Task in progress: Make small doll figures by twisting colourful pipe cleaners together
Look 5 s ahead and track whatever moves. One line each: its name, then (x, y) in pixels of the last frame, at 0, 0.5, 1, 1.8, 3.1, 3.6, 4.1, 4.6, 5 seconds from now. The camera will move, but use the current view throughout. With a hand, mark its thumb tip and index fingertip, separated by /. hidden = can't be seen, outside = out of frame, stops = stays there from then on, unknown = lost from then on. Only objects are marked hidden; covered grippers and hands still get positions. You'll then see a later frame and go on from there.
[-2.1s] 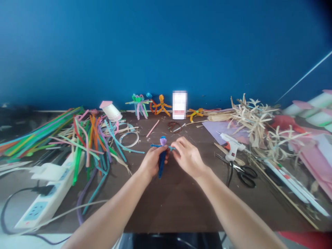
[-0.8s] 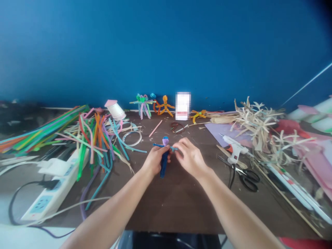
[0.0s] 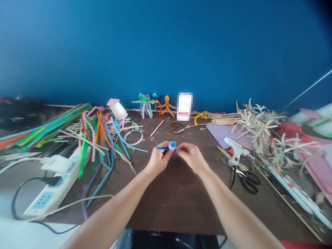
left hand: (175, 148)/(175, 152) (172, 144)/(171, 149) (174, 146)/(173, 151) (176, 148)/(176, 154) (174, 148)/(175, 149) (174, 147)/(175, 148) (173, 148)/(163, 131) (172, 144)/(174, 143) (173, 144)/(175, 148)
right hand: (176, 150)/(177, 152) (177, 150)/(177, 146) (178, 150)/(174, 149) (177, 151)/(178, 154) (178, 147)/(181, 151) (177, 147)/(178, 149) (172, 151)/(172, 148) (172, 151)/(172, 155) (171, 154)/(171, 160)

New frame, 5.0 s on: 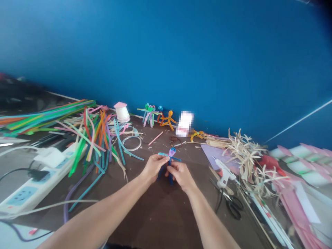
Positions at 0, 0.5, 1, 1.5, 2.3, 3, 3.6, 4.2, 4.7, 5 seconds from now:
blue pipe cleaner doll with purple head: (171, 161) (170, 160) (171, 159) (171, 159) (170, 158) (172, 157) (172, 157) (174, 157) (175, 156) (177, 155)
left hand: (172, 157)/(172, 162) (169, 153)/(170, 156) (165, 148)/(172, 156) (165, 149)/(171, 154) (163, 149)/(170, 151) (166, 150)/(165, 152) (164, 150)/(164, 154) (167, 152)/(169, 154) (173, 159)/(174, 159) (174, 161)/(175, 161)
right hand: (167, 166)/(166, 172) (172, 160)/(172, 161) (177, 156)/(175, 162) (179, 156)/(173, 161) (180, 154)/(175, 161) (182, 154)/(176, 159) (182, 155)/(177, 159) (172, 160)/(171, 160) (175, 158)/(174, 157) (177, 157)/(176, 156)

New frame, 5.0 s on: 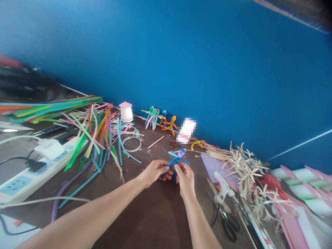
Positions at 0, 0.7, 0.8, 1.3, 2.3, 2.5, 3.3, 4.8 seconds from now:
blue pipe cleaner doll with purple head: (176, 162) (174, 162) (174, 162) (175, 162) (172, 161) (171, 141) hidden (160, 118)
left hand: (173, 168)/(173, 169) (172, 165)/(172, 164) (172, 165)/(172, 165) (172, 168)/(172, 168) (169, 164)/(171, 162) (168, 143)/(168, 143) unknown
right hand: (176, 165)/(175, 163) (174, 166)/(172, 163) (174, 166)/(172, 163) (175, 165)/(173, 163) (173, 167)/(171, 163) (177, 164)/(175, 163) (175, 164)/(173, 162) (189, 158)/(188, 157)

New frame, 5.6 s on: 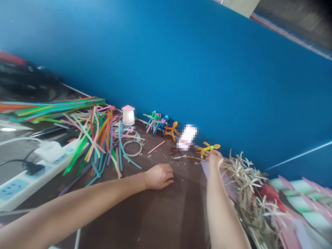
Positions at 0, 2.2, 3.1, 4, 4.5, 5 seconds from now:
yellow pipe cleaner doll: (209, 148) (169, 130) stops
orange pipe cleaner: hidden hidden (106, 131) (106, 131) (104, 122) (136, 146)
orange pipe cleaner: hidden hidden (108, 131) (108, 131) (105, 122) (140, 149)
left hand: (173, 182)/(171, 180) (167, 131)/(161, 130) (112, 197)/(110, 206) (118, 121)/(115, 120) (111, 110)/(108, 110) unknown
right hand: (210, 148)/(210, 148) (177, 166)/(176, 163) (208, 227)/(207, 217) (186, 214)/(184, 209) stops

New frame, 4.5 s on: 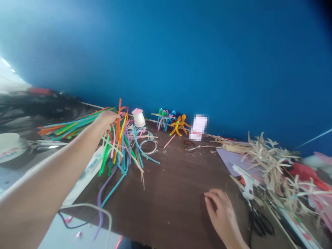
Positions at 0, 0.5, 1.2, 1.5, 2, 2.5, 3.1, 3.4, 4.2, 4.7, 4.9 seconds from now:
orange pipe cleaner: (118, 127) (150, 144) (192, 166) (193, 175) (195, 171) (192, 169) (190, 169) (192, 173) (193, 172) (195, 171) (197, 170)
orange pipe cleaner: (119, 127) (153, 146) (201, 172) (198, 177) (204, 176) (200, 176) (196, 171) (196, 171) (195, 171) (196, 174) (196, 174)
right hand: (208, 198)/(205, 196) (207, 198)/(204, 196) (198, 163)/(200, 166) (199, 164)/(200, 166) (204, 163)/(204, 162) (195, 168)/(194, 169) (195, 173)/(196, 175) (195, 171)/(196, 175) (195, 168)/(196, 178) (195, 169)/(197, 177) (194, 170)/(195, 174)

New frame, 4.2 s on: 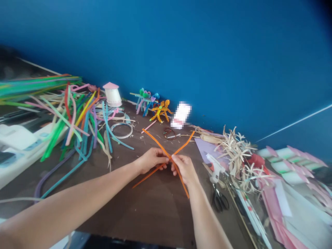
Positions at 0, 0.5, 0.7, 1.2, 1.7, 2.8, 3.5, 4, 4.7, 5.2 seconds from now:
orange pipe cleaner: (171, 158) (171, 161) (170, 162) (170, 157) (170, 156) (169, 159) (171, 160) (172, 159) (168, 153) (168, 151)
left hand: (171, 160)/(170, 160) (172, 159)/(170, 159) (171, 159)/(169, 159) (171, 159)/(170, 156) (171, 159)/(169, 157) (172, 161)/(167, 157) (171, 159)/(167, 155) (171, 159)/(168, 155) (167, 153)/(164, 152) (167, 153)/(166, 152)
right hand: (172, 155)/(171, 164) (171, 156)/(172, 164) (170, 157)/(170, 161) (171, 158)/(170, 161) (171, 156)/(170, 159) (172, 157)/(173, 161) (181, 153)/(180, 152) (175, 160)/(170, 153) (170, 157)/(165, 161) (171, 156)/(163, 159)

